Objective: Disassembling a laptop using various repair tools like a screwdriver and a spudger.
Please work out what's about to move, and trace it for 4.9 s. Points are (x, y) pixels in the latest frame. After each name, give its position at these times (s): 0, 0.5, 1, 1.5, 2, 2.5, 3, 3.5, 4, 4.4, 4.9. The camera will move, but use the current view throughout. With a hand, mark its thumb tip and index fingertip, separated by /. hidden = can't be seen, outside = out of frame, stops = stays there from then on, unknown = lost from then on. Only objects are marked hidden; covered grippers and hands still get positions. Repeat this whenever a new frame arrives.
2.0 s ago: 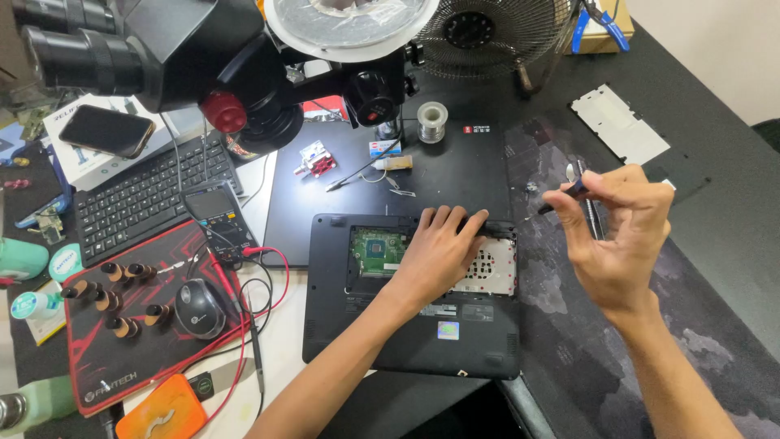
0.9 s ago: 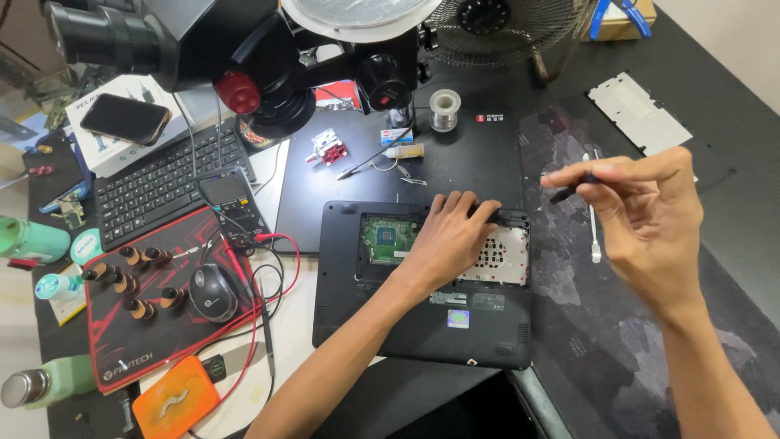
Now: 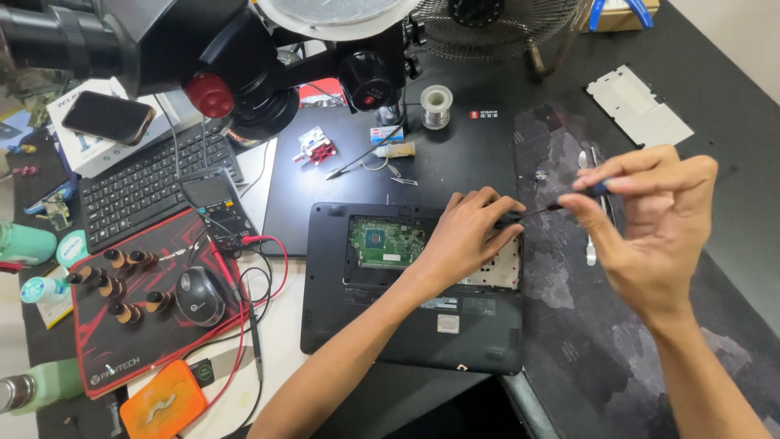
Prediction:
right hand: (572, 203)/(626, 177) (582, 193)/(623, 173) (563, 203)/(615, 171) (572, 204)/(622, 189) (580, 194)/(621, 175) (587, 192)/(629, 171) (562, 208)/(620, 180) (579, 196)/(626, 175) (570, 209)/(620, 184) (575, 201)/(615, 180) (557, 217)/(615, 184)

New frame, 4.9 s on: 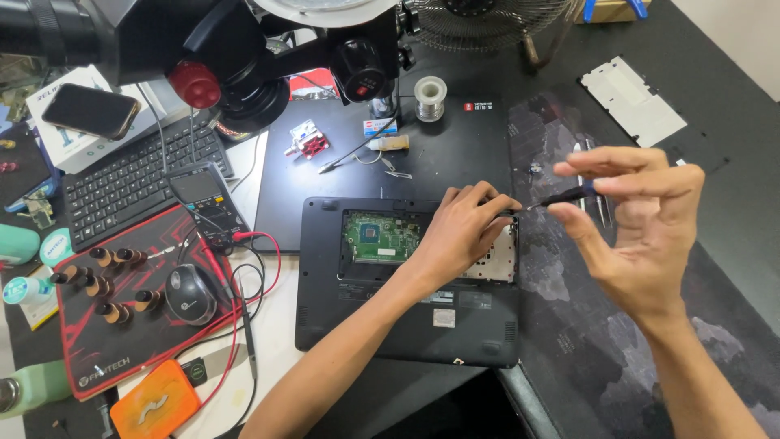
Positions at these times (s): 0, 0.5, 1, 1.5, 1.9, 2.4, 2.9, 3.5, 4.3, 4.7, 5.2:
black screwdriver with blue cap: (562, 198) (561, 192) (563, 195) (570, 189) (579, 185) (648, 174) (675, 178) (737, 170) (493, 171) (294, 197) (275, 195)
left hand: (509, 223)/(518, 207) (506, 223)/(516, 208) (504, 227)/(513, 197) (506, 226)/(505, 204) (507, 226)/(505, 205) (500, 214)/(496, 208) (523, 190)/(525, 183) (519, 167)/(527, 147) (300, 218)/(305, 209) stops
right hand: (558, 212)/(618, 178) (585, 192)/(615, 175) (586, 192)/(631, 175) (572, 201)/(630, 170) (605, 179)/(659, 171) (688, 161)/(752, 148) (672, 138)/(700, 102) (745, 135)/outside (501, 187)/(513, 153) (307, 185)/(327, 160) (278, 192)/(280, 161)

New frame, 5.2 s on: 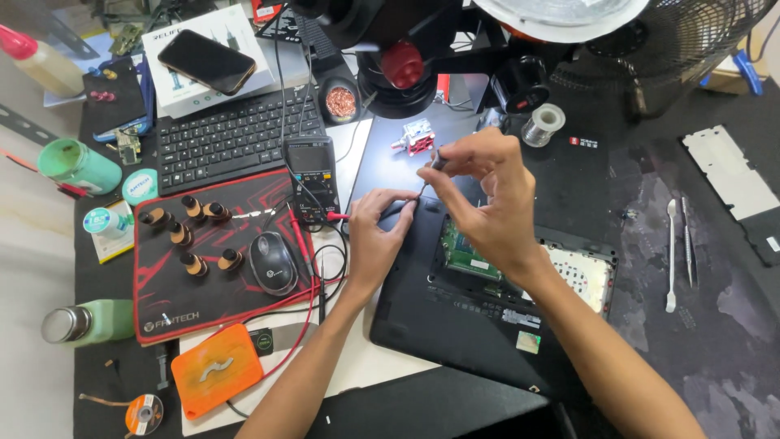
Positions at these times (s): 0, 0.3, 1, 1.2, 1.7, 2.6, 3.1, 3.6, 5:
black screwdriver with blue cap: (430, 174) (422, 171) (434, 174) (437, 169) (429, 176) (430, 172) (427, 173) (438, 165) (608, 159)
right hand: (429, 172)/(454, 143) (424, 168)/(437, 136) (433, 163)/(450, 148) (440, 164)/(453, 142) (415, 187)/(437, 162) (429, 172)/(438, 149) (418, 173)/(438, 146) (424, 168)/(449, 138) (618, 137)/(699, 108)

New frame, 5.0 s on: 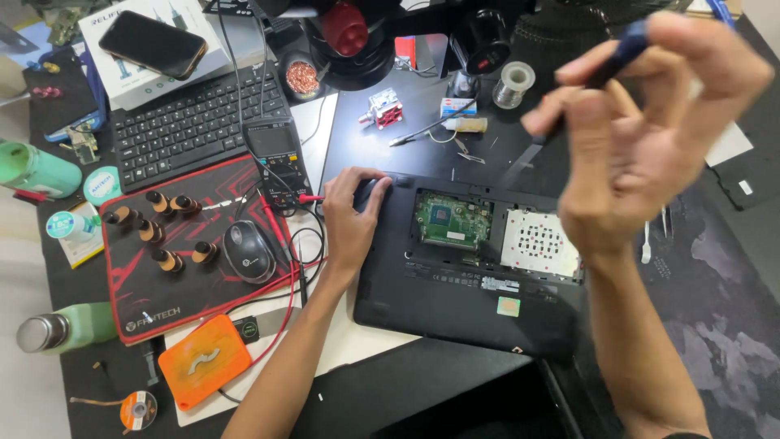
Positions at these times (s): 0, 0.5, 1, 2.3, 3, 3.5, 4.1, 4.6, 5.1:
black screwdriver with blue cap: (570, 110) (637, 306) (623, 304) (627, 263) (564, 195) (559, 192) (597, 229) (634, 284) (606, 375)
black laptop with open bottom panel: (474, 265) (474, 265) (474, 265) (474, 265) (474, 265) (478, 265) (510, 313) (517, 310) (493, 300)
left hand: (386, 180)/(381, 177) (401, 181)/(393, 178) (611, 157)/(606, 155) (481, 298)/(475, 274) (468, 353)/(483, 294) (460, 345)/(478, 322) (457, 380)/(478, 367) (435, 343)/(429, 295) (446, 229)/(443, 229)
right hand: (579, 85)/(660, 44) (583, 307)/(590, 271) (563, 314)/(571, 273) (584, 259)/(581, 239) (504, 207)/(517, 189) (502, 206)/(521, 180) (544, 240)/(556, 244) (592, 268)/(603, 293) (566, 353)/(574, 359)

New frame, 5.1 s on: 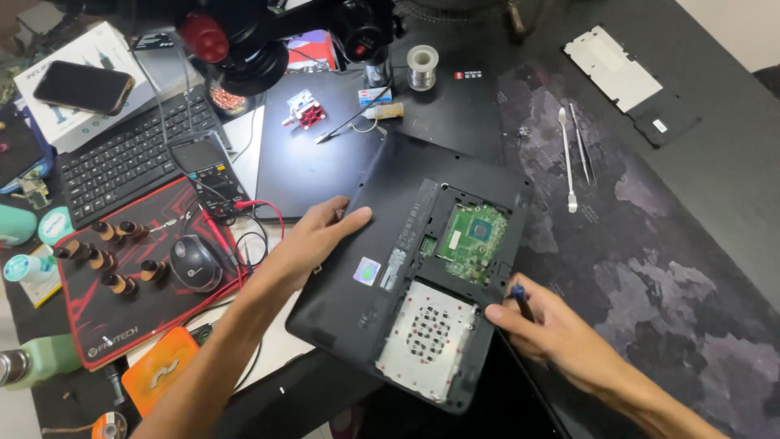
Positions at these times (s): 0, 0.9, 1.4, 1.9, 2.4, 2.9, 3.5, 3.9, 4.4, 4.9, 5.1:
black screwdriver with blue cap: (531, 322) (473, 337) (492, 328) (517, 201) (297, 123) (294, 140) (286, 142) (269, 139) (274, 136) (261, 142) (271, 145)
black laptop with open bottom panel: (414, 268) (441, 231) (447, 224) (432, 223) stops
left hand: (366, 212)/(372, 214) (431, 173)/(430, 149) (337, 193)/(326, 162) (330, 195)/(315, 173) (335, 194)/(306, 168) (328, 192)/(313, 176) (321, 189)/(314, 182) stops
right hand: (493, 308)/(505, 313) (442, 310)/(432, 318) (458, 312)/(444, 313) (501, 214)/(486, 186) (308, 123)/(311, 84) (302, 142)/(299, 101) (283, 129)/(298, 103) (271, 132)/(272, 92) (277, 122)/(282, 91) (264, 140)/(268, 105) (279, 131)/(280, 103)

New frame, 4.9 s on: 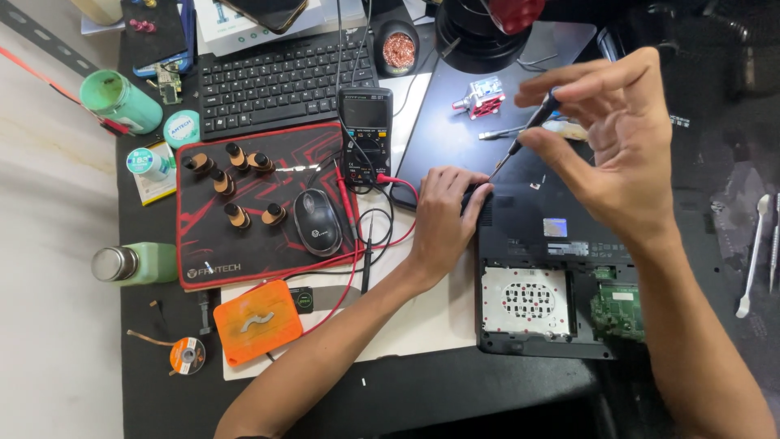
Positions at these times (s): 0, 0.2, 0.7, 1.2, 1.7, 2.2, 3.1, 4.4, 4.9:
black screwdriver with blue cap: (522, 137) (522, 140) (530, 146) (535, 137) (537, 140) (529, 132) (734, 305) (667, 310) outside
black laptop with open bottom panel: (598, 266) (598, 266) (598, 266) (598, 266) (598, 266) (598, 266) (581, 264) (558, 265) (558, 265)
left hand: (488, 188)/(484, 178) (489, 188)/(484, 179) (489, 190)/(487, 180) (493, 188)/(488, 179) (493, 187)/(491, 178) (492, 186)/(487, 174) (487, 183)/(480, 181) (695, 174)/(697, 162) (668, 212)/(672, 178)
right hand: (525, 135)/(564, 97) (542, 127)/(570, 97) (529, 143)/(574, 100) (546, 124)/(572, 92) (540, 132)/(580, 107) (534, 129)/(563, 84) (639, 259)/(642, 221) (611, 274)/(612, 230) outside

